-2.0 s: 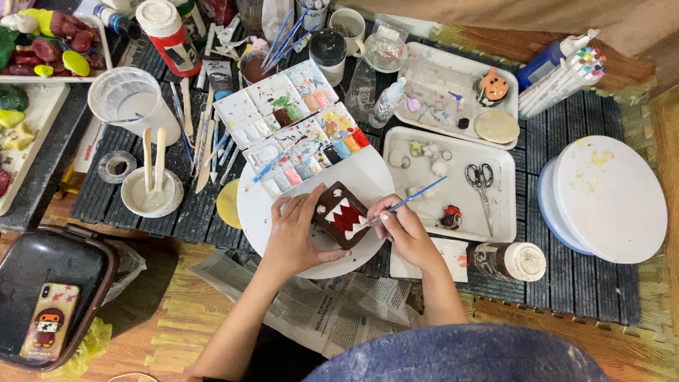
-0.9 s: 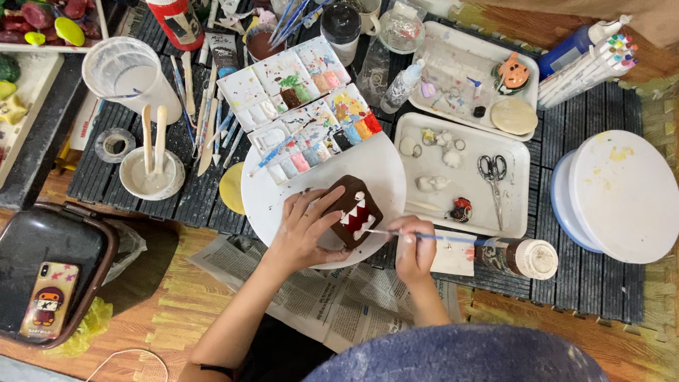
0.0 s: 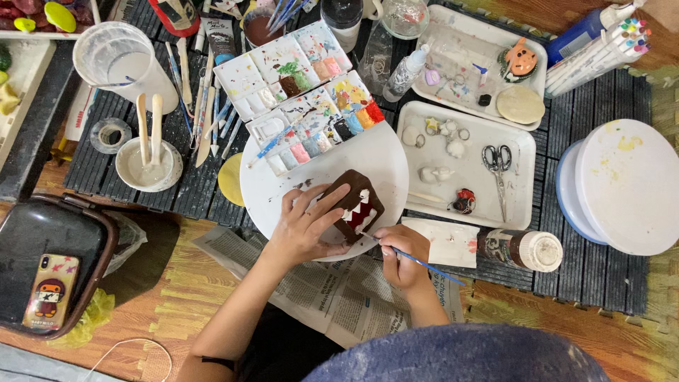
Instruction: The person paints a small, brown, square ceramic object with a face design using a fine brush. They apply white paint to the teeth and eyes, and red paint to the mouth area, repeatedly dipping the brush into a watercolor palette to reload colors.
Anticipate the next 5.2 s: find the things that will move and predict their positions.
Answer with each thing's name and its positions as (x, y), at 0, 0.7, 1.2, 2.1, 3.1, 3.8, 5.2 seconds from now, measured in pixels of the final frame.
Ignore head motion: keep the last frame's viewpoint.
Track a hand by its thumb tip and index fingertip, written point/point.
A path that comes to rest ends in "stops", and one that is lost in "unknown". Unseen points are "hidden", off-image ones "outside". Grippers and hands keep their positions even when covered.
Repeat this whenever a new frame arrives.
fine blue paintbrush: (412, 258) (417, 259) (413, 258) (410, 260) (431, 223) (390, 197) (394, 203)
left hand: (350, 246)/(341, 210) (349, 248)/(341, 208) (349, 248)/(339, 207) (350, 248)/(340, 209) (345, 249)/(330, 195) (338, 257)/(339, 195) (339, 259)/(340, 194)
right hand: (383, 240)/(385, 238) (388, 239)/(389, 238) (382, 240)/(384, 239) (382, 242)/(384, 239) (411, 220)/(406, 218) (370, 214)/(369, 216) (372, 217)/(372, 219)

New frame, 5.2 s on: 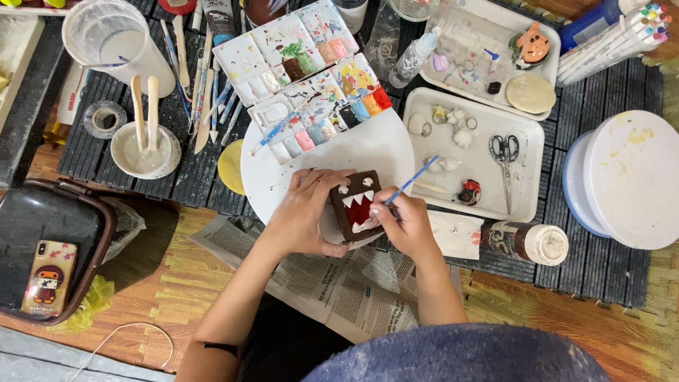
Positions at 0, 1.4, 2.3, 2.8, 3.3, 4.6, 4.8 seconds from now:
fine blue paintbrush: (400, 191) (418, 214) (428, 214) (362, 66) (313, 58) (430, 213) (431, 211)
left hand: (342, 248)/(345, 182) (343, 244)/(344, 181) (347, 246)/(344, 177) (352, 245)/(345, 178) (359, 248)/(351, 179) (348, 247)/(343, 176) (350, 244)/(343, 175)
right hand: (377, 205)/(377, 208) (382, 216)/(385, 217) (396, 212)/(396, 210) (325, 72)/(327, 72) (286, 70)/(289, 65) (403, 212)/(403, 213) (401, 212)/(400, 213)

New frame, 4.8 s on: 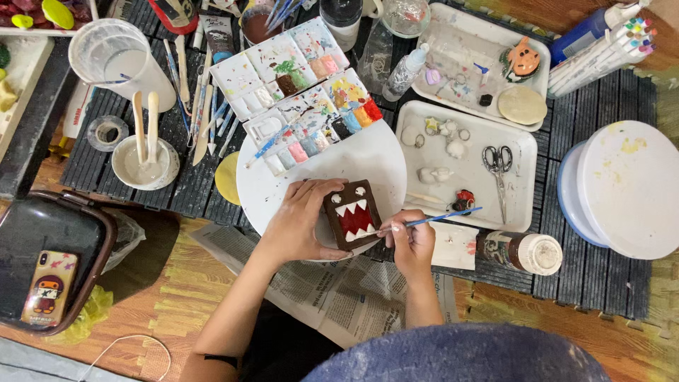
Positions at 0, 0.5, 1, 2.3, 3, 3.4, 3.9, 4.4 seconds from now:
fine blue paintbrush: (426, 221) (423, 219) (429, 219) (422, 228) (422, 231) (422, 234) stops
left hand: (346, 253)/(339, 186) (345, 254)/(340, 186) (346, 254)/(341, 187) (345, 256)/(333, 204) stops
right hand: (397, 222)/(396, 223) (394, 221)/(394, 223) (399, 220)/(398, 222) (386, 229)/(387, 228) (387, 230)/(387, 227) (391, 235)/(392, 227) stops

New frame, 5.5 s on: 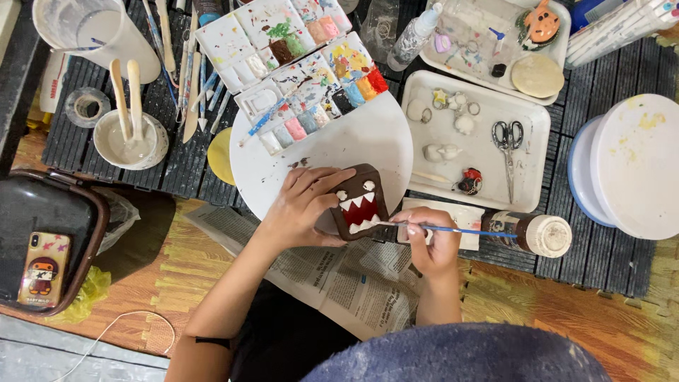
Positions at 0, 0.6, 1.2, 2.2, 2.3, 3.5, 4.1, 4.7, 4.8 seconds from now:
fine blue paintbrush: (443, 229) (410, 234) (410, 232) (420, 225) (420, 225) (426, 228) (425, 222) (436, 224) (434, 223)
right hand: (413, 222)/(415, 216) (383, 226)/(383, 216) (383, 229)/(382, 220) (387, 228)/(386, 216) (387, 228)/(385, 216) (387, 224)/(389, 216) (393, 218)/(394, 210) (402, 218)/(402, 212) (399, 221)/(399, 213)

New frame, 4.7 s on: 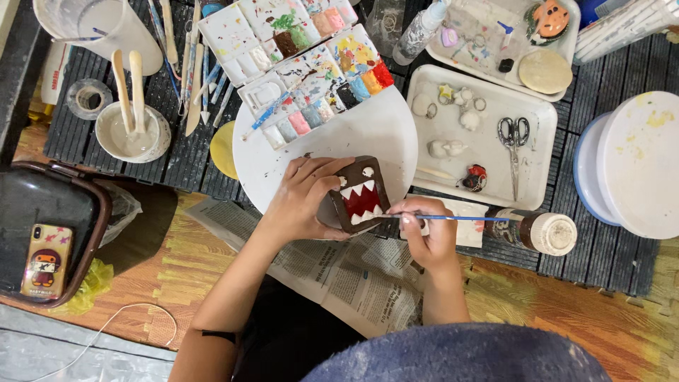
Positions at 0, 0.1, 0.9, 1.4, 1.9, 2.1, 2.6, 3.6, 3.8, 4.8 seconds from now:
fine blue paintbrush: (440, 218) (438, 217) (446, 216) (442, 210) (440, 215) (449, 209) (402, 166) (392, 156) (400, 157) (303, 34)
left hand: (350, 231)/(337, 184) (348, 231)/(337, 183) (353, 228)/(336, 183) (352, 229)/(337, 183) (352, 229)/(337, 183) (352, 229)/(337, 183) (337, 238)/(341, 170) (345, 241)/(349, 162) (346, 241)/(350, 162) (346, 230)/(347, 146)
right hand: (406, 212)/(406, 205) (403, 214)/(403, 206) (410, 208)/(412, 201) (405, 204)/(408, 198) (408, 209)/(408, 201) (415, 205)/(419, 198) (393, 174)/(384, 177) (377, 176)/(371, 177) (382, 173)/(377, 173) (276, 44)/(277, 34)

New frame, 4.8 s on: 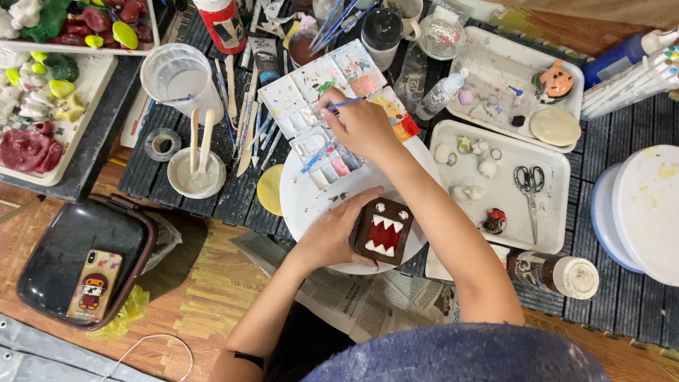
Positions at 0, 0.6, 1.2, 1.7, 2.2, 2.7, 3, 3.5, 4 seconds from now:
fine blue paintbrush: (344, 104) (426, 144) (455, 204) (429, 212) (421, 215) (418, 215) (424, 220) stops
left hand: (373, 268)/(376, 192) (370, 278)/(365, 193) (369, 260)/(358, 196) stops
right hand: (322, 111)/(323, 104) (425, 143)/(418, 141) (453, 206)/(444, 203) (404, 221)/(400, 223) (399, 223)/(393, 224) (397, 222)/(392, 223) (402, 225)/(398, 222) (399, 232)/(396, 230) (404, 229)/(400, 229)

